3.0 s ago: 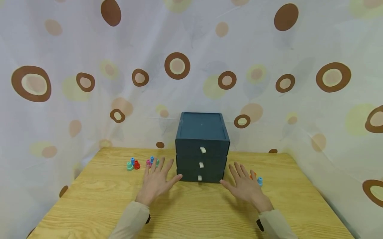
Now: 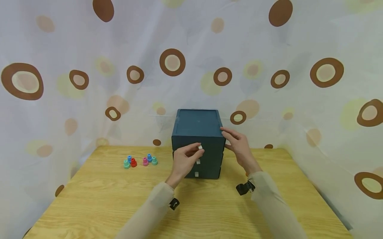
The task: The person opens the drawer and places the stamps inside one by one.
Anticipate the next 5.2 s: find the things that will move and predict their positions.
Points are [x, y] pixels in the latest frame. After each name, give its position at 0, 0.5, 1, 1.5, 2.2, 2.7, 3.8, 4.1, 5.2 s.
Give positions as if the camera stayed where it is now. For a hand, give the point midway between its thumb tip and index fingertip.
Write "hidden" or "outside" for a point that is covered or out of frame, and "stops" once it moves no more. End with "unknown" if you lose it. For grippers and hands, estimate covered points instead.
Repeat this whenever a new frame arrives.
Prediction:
dark blue top drawer with white pull tab: [199, 145] [199, 145] [199, 149] [199, 155] [199, 162] [199, 165] stops
left hand: [206, 146] [206, 147] [206, 152] [207, 159] [207, 166] [207, 170] [199, 173] [189, 173] [170, 168]

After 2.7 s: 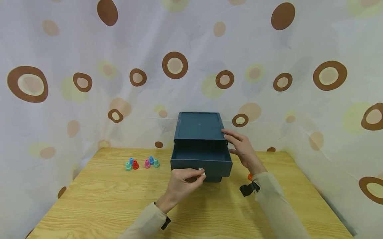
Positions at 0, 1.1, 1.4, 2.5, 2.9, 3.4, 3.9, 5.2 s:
left hand: [209, 173] [201, 175] [191, 176] [172, 171] [169, 166] [168, 164] [161, 158] [139, 155]

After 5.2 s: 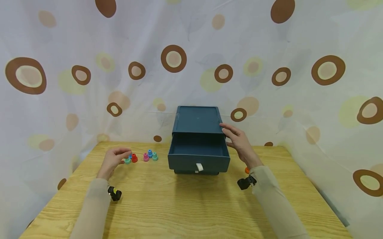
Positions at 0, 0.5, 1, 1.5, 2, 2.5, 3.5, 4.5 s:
small mint green stamp: [127, 161] [127, 161] [128, 160] [127, 161] [127, 162] [123, 160] [138, 148] [150, 140]
left hand: [138, 149] [135, 153] [136, 154] [136, 157] [136, 158] [133, 154] [146, 143] [158, 135]

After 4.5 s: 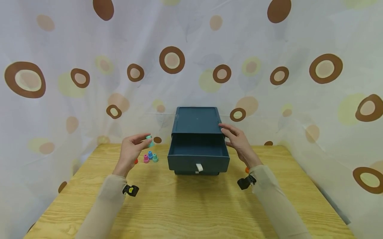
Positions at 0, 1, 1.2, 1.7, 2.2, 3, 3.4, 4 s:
small mint green stamp: [150, 141] [157, 138] [160, 138] [168, 135] [179, 136] [192, 136] [198, 141] [205, 146]
left hand: [158, 136] [164, 133] [166, 133] [174, 130] [185, 132] [199, 133] [203, 139] [211, 143]

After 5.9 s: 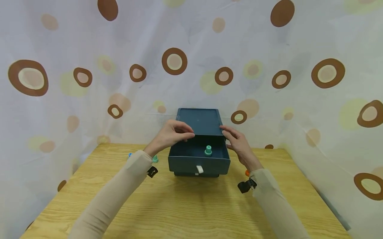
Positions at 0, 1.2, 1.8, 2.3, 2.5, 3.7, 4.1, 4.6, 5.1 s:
left hand: [198, 134] [166, 134] [156, 140] [150, 145] [148, 147] [141, 149] [141, 151] [144, 154] [143, 157]

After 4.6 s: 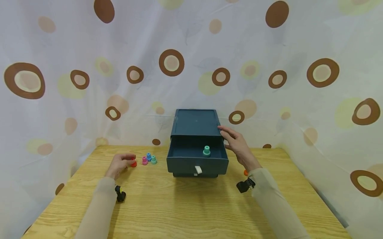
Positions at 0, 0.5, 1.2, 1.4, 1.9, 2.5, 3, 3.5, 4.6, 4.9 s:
small red stamp: [133, 163] [134, 164] [132, 154] [133, 150] [136, 147] [140, 141] [146, 139] [155, 138] [181, 138] [187, 138]
left hand: [142, 156] [142, 159] [141, 148] [141, 144] [143, 142] [148, 137] [154, 135] [162, 135] [187, 135] [193, 136]

